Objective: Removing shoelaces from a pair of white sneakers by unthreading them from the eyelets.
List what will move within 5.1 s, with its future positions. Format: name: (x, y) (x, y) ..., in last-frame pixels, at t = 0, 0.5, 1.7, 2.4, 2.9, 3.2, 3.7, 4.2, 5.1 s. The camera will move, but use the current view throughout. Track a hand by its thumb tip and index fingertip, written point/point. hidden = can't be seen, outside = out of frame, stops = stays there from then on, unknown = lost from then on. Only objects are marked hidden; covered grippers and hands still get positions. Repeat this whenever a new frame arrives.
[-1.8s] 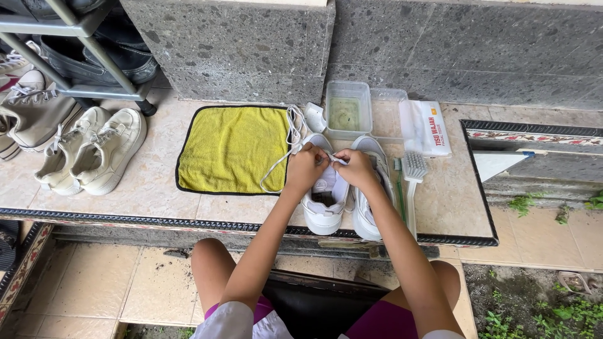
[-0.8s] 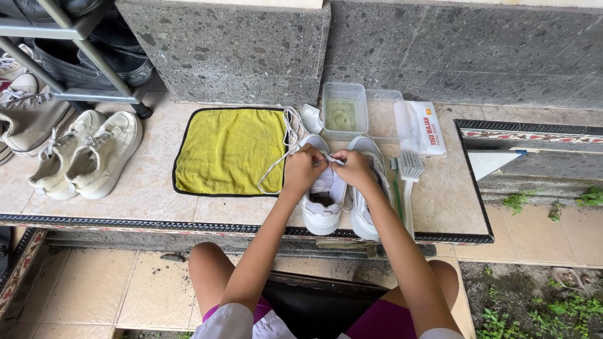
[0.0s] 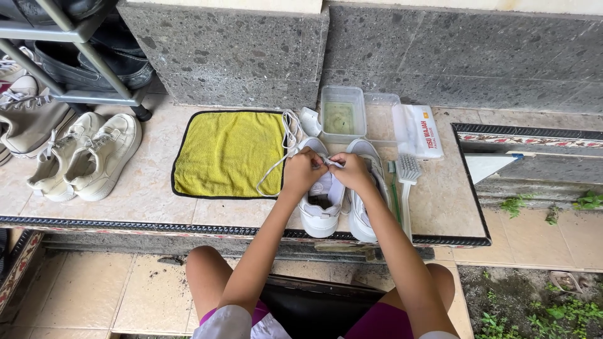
left hand: (324, 167)/(320, 167) (325, 170)/(320, 169) (320, 166)/(317, 165) (321, 169)/(320, 163) (316, 162)/(320, 159) (316, 161)/(321, 157) (315, 159)/(321, 156) (312, 160)/(315, 156) (311, 163)/(310, 155)

